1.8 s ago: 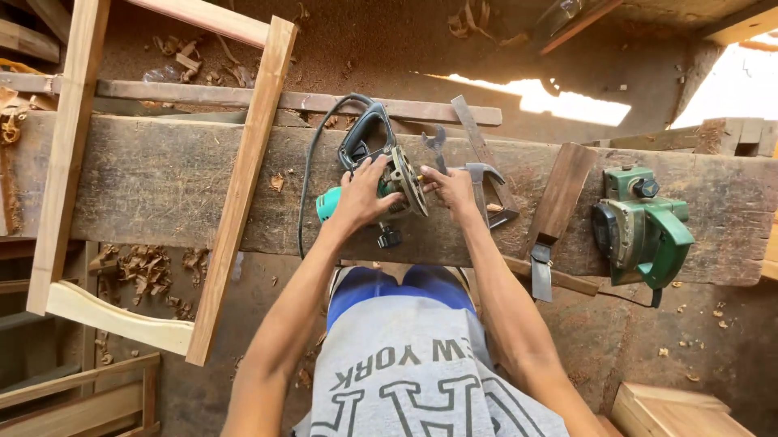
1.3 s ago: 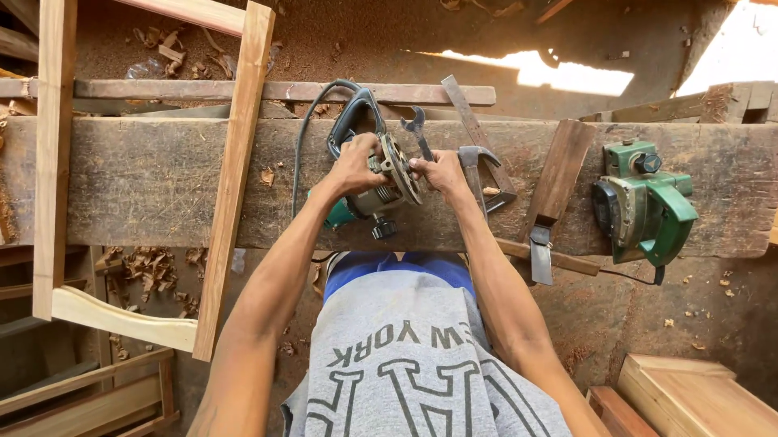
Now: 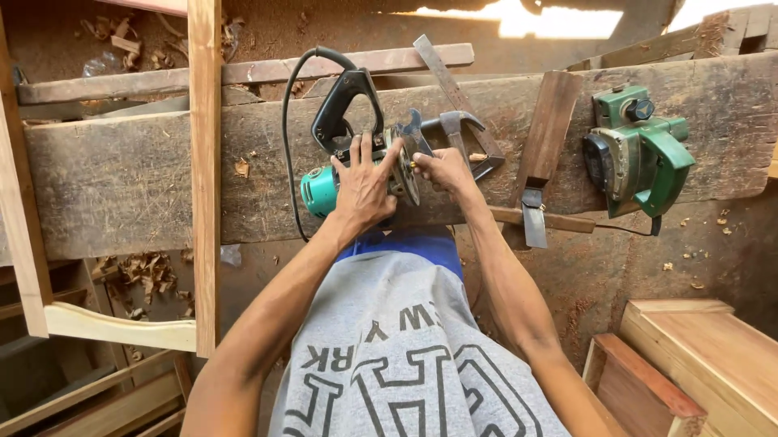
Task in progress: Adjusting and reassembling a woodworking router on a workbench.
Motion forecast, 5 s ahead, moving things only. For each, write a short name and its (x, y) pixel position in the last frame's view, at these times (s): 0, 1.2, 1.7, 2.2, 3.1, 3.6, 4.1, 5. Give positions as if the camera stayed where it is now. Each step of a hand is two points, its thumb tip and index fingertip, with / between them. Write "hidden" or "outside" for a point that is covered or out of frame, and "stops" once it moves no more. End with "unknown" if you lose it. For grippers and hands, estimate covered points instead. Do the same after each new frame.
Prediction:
teal router with black handle: (361, 168) (363, 170) (365, 172) (373, 165) (379, 163) (379, 161) (378, 156) (375, 135)
flat dark metal wrench: (416, 137) (444, 180) (424, 203) (417, 210) (423, 206) (421, 197) (416, 210) (420, 201)
left hand: (392, 198)/(401, 135) (391, 201)/(392, 139) (391, 199)/(391, 138) (395, 202)/(395, 139) (394, 198)/(397, 134) (396, 195)/(398, 133) (405, 195)/(396, 135) (405, 176)/(392, 118)
right hand: (417, 155)/(420, 170) (455, 201)/(460, 206) (430, 224)/(435, 225) (434, 212)/(436, 192) (436, 207)/(435, 201) (430, 197)/(429, 189) (417, 217)/(429, 225) (429, 208)/(427, 209)

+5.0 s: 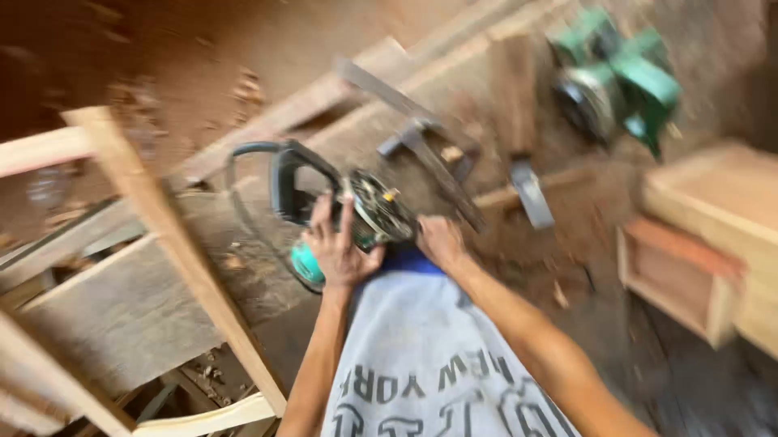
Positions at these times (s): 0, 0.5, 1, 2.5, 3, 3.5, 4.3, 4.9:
teal router with black handle: (343, 218) (346, 224) (353, 233) (353, 231) (350, 237) stops
flat dark metal wrench: (412, 222) (409, 200) (438, 242) (408, 213) (422, 230) (402, 235) (441, 214) hidden
left hand: (389, 233)/(352, 190) (389, 244)/(354, 200) (393, 249)/(364, 211) stops
right hand: (423, 226)/(421, 227) (422, 207)/(424, 204) (459, 263)/(458, 259) (420, 222)/(424, 226) (438, 244)/(447, 251) (422, 267)/(426, 259) (463, 242)/(464, 236) (371, 214)/(384, 202)

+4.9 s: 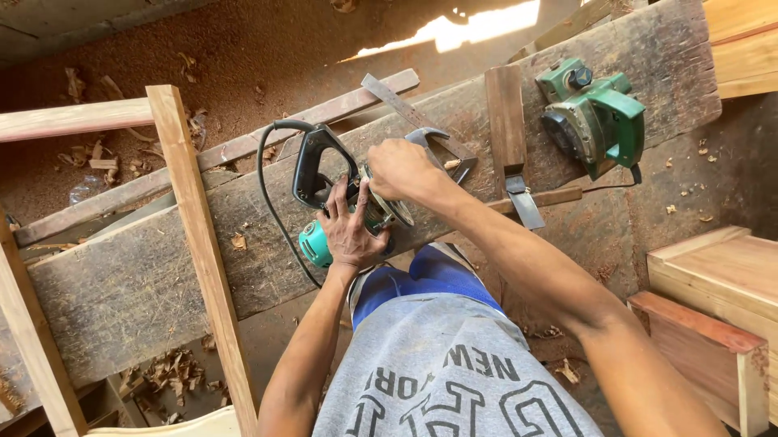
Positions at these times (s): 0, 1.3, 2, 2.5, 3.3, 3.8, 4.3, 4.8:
flat dark metal wrench: hidden (419, 198) (412, 210) (407, 216) (441, 239) (433, 234) (425, 229) (418, 224)
right hand: (375, 178)/(388, 171) (438, 206)/(445, 216) (410, 243)/(403, 207) (415, 230)/(421, 214) (451, 238)/(454, 231) (400, 188)/(400, 184) (413, 224)/(417, 218) (425, 221)/(430, 210)

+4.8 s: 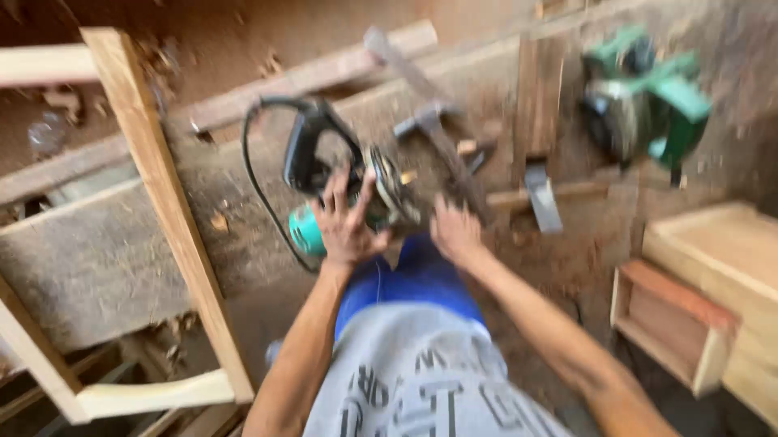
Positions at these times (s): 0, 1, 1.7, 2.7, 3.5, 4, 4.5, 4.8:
flat dark metal wrench: (421, 216) hidden (450, 218) (404, 143) hidden hidden hidden hidden
left hand: (396, 224)/(370, 171) (392, 222)/(368, 170) (393, 218)/(365, 162) (394, 214)/(368, 161) (395, 210)/(361, 159) stops
right hand: (428, 213)/(435, 199) (394, 169)/(401, 164) (453, 236)/(454, 235) (398, 157)/(415, 175) (394, 161)/(399, 166) (392, 154)/(405, 165) (398, 137)/(407, 154) (393, 164)/(403, 170)

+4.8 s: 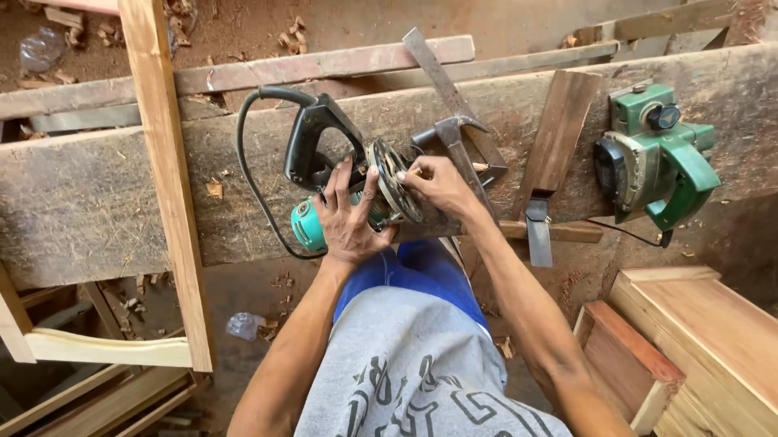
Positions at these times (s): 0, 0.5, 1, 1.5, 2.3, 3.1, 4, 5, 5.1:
flat dark metal wrench: (417, 155) (417, 155) (417, 155) (417, 155) (417, 155) (417, 155) (417, 155) (489, 159) (490, 166)
left hand: (398, 221)/(375, 167) (396, 222)/(375, 165) (395, 222)/(375, 164) (395, 221)/(377, 165) (403, 215)/(376, 164) (396, 215)/(370, 164) (396, 219)/(368, 165) (392, 207)/(360, 152) (392, 207)/(360, 152)
right hand: (401, 174)/(410, 181) (401, 176)/(406, 173) (406, 170)/(410, 174) (409, 161)/(416, 171) (410, 166)/(412, 173) (408, 147)/(409, 153) (442, 148)/(450, 118) (478, 166)/(483, 160) (482, 164)/(487, 159)

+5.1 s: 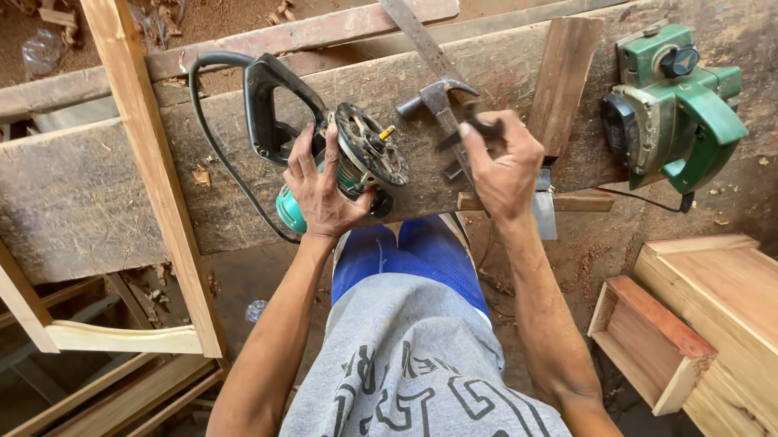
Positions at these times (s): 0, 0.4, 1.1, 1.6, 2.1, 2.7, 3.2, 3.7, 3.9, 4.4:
flat dark metal wrench: (473, 131) (427, 102) (383, 130) (411, 132) (379, 114) stops
right hand: (464, 129)/(469, 124) (446, 153)/(446, 148) (412, 169)/(412, 154) (428, 158)/(431, 146) (391, 135)/(382, 132) (394, 132)/(383, 127) (388, 136)/(383, 131) (385, 135)/(381, 130) (385, 135)/(383, 132) (384, 130)/(389, 146)

